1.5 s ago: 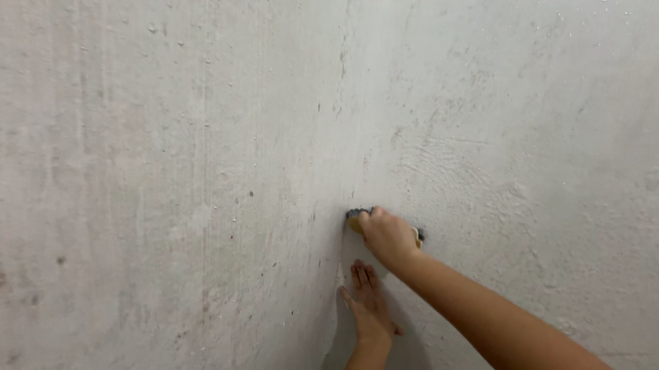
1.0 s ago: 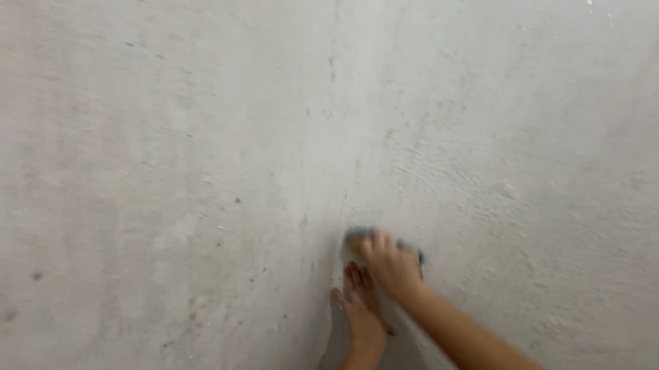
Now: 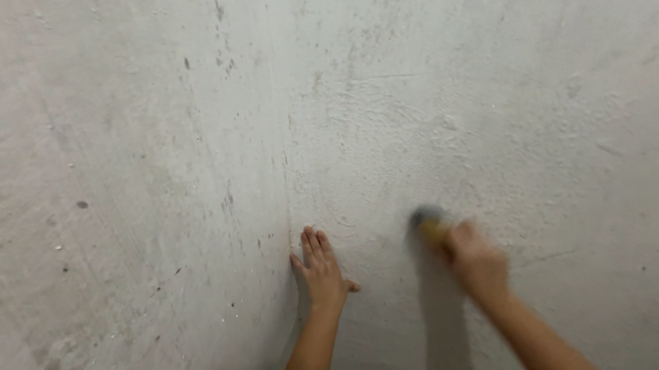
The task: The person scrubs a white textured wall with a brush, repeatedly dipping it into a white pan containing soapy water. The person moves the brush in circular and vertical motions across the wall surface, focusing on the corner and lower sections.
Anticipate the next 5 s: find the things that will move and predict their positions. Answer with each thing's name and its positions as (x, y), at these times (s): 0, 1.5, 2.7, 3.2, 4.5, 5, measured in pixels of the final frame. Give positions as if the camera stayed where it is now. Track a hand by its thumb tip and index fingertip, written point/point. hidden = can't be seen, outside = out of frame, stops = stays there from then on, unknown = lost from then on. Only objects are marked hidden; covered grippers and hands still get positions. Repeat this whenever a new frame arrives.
yellow scrub brush with dark bristles: (441, 234) (376, 322) (377, 322) (407, 306) (384, 337) outside
left hand: (360, 289)/(317, 233) (336, 364)/(317, 327) (354, 361)/(334, 320) (366, 354)/(343, 308) outside/(321, 367) outside
right hand: (437, 243)/(447, 235) (378, 337)/(371, 328) (383, 341)/(378, 328) (407, 327)/(408, 307) (386, 358)/(383, 344) outside

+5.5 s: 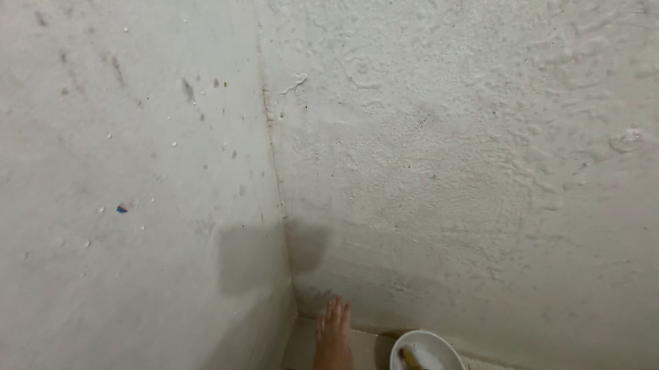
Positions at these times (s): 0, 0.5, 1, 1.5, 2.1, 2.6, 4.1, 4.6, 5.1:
yellow scrub brush with dark bristles: (411, 361) (417, 304) (449, 214) (559, 65) outside outside outside outside hidden
left hand: (338, 343)/(346, 304) (381, 326)/(380, 280) (405, 275)/(400, 218) (457, 251)/(480, 190) (531, 238)/(577, 167) (619, 236)/outside outside outside outside
right hand: (414, 352)/(419, 349) (425, 308)/(420, 316) (440, 248)/(454, 241) (566, 107)/(558, 101) outside outside outside outside unknown

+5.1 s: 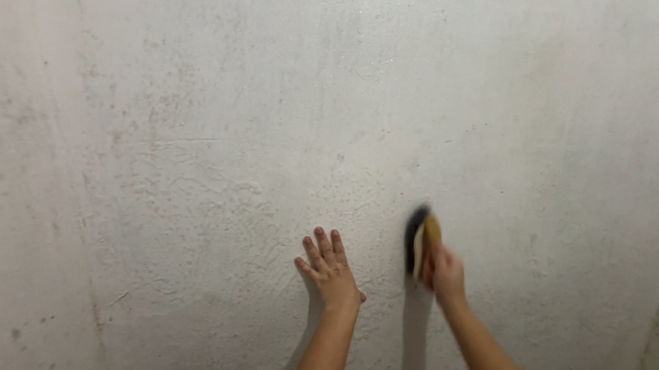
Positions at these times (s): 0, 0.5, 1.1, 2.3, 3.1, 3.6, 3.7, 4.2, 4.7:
yellow scrub brush with dark bristles: (423, 243) (436, 212) (422, 197) (384, 163) (428, 126) (395, 156) (423, 134) (350, 165) (320, 176)
left hand: (365, 299)/(329, 231) (364, 297)/(329, 231) (362, 298)/(331, 230) (362, 291)/(334, 228) (353, 249)/(323, 179) (348, 250)/(320, 181) (347, 250)/(321, 181) (308, 268)/(274, 202) (311, 252)/(263, 194)
right hand: (438, 243)/(431, 262) (451, 212)/(442, 230) (432, 192)/(424, 211) (381, 166)/(392, 175) (410, 132)/(433, 138) (386, 168)/(403, 167) (406, 142)/(426, 153) (345, 176)/(361, 169) (318, 183)/(327, 167)

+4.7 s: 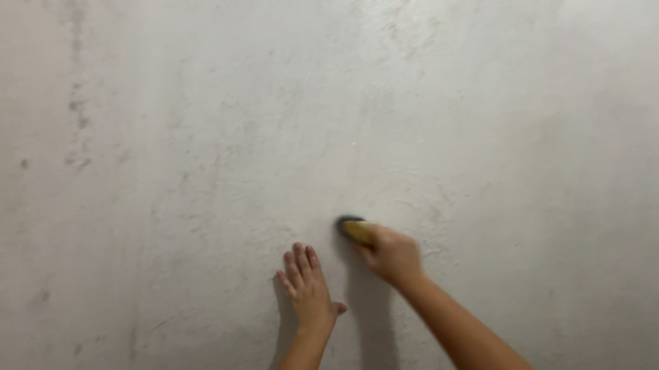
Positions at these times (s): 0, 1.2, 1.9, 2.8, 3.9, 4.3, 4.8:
yellow scrub brush with dark bristles: (361, 234) (443, 228) (447, 231) (332, 190) (212, 221) (201, 153) (219, 101)
left hand: (346, 309)/(306, 248) (405, 298)/(367, 225) (395, 306)/(377, 231) (262, 312)/(205, 251) (246, 317)/(196, 254) (209, 272)/(145, 233) (195, 255)/(118, 224)
right hand: (360, 241)/(368, 226) (438, 236)/(454, 230) (439, 241)/(459, 239) (321, 198)/(338, 200) (212, 233)/(225, 221) (195, 165)/(216, 159) (215, 109)/(233, 111)

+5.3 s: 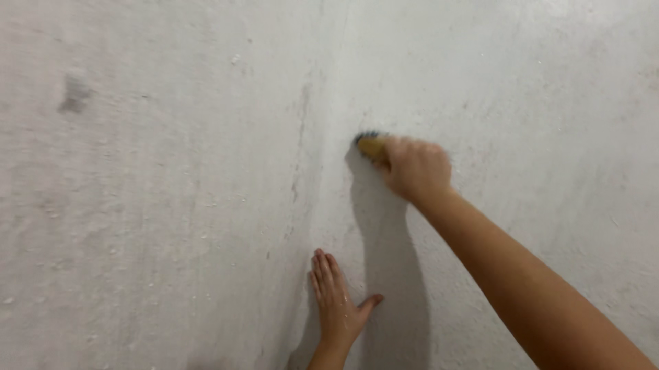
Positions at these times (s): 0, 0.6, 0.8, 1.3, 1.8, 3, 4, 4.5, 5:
yellow scrub brush with dark bristles: (380, 150) (374, 131) (352, 199) (358, 122) (369, 125) (376, 229) (367, 205) (377, 201) (388, 164)
left hand: (382, 296)/(325, 256) (380, 299)/(320, 257) (379, 299)/(317, 257) (378, 301)/(318, 258) (376, 302)/(320, 258) (379, 296)/(323, 254) (384, 240)/(361, 206) (385, 221)/(380, 183) (395, 180)/(388, 143)
right hand: (381, 157)/(394, 153) (375, 144)/(389, 147) (357, 205)/(364, 206) (362, 130)/(381, 135) (370, 126)/(384, 127) (392, 244)/(400, 240) (375, 218)/(375, 213) (438, 224)/(451, 191) (448, 230)/(457, 196)

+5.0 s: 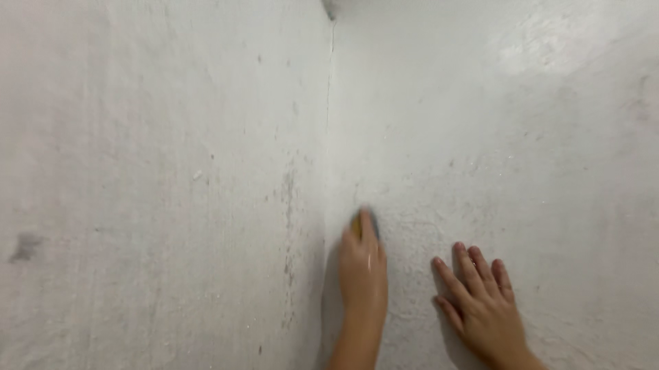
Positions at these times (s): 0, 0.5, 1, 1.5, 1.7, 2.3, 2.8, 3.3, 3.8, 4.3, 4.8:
yellow scrub brush with dark bristles: (364, 231) (370, 177) (355, 178) (348, 208) (397, 182) (442, 156) (435, 150) (416, 158) (440, 166) (514, 239) (545, 217)
left hand: (376, 247)/(359, 211) (372, 198)/(363, 156) (371, 183)/(351, 180) (353, 220)/(340, 187) (401, 196)/(397, 160) (437, 162)/(461, 124) (433, 183)/(449, 136) (409, 184)/(411, 142) (433, 178)/(454, 139) (493, 262)/(529, 223) (514, 243)/(560, 202)
right hand: (438, 299)/(439, 259) (462, 290)/(459, 253) (482, 289)/(477, 252) (494, 287)/(498, 249) (500, 287)/(506, 250) (529, 297)/(533, 261) (550, 300)/(548, 264) (560, 308)/(561, 271) (559, 314)/(558, 279) (587, 317)/(596, 281) (600, 321)/(610, 284)

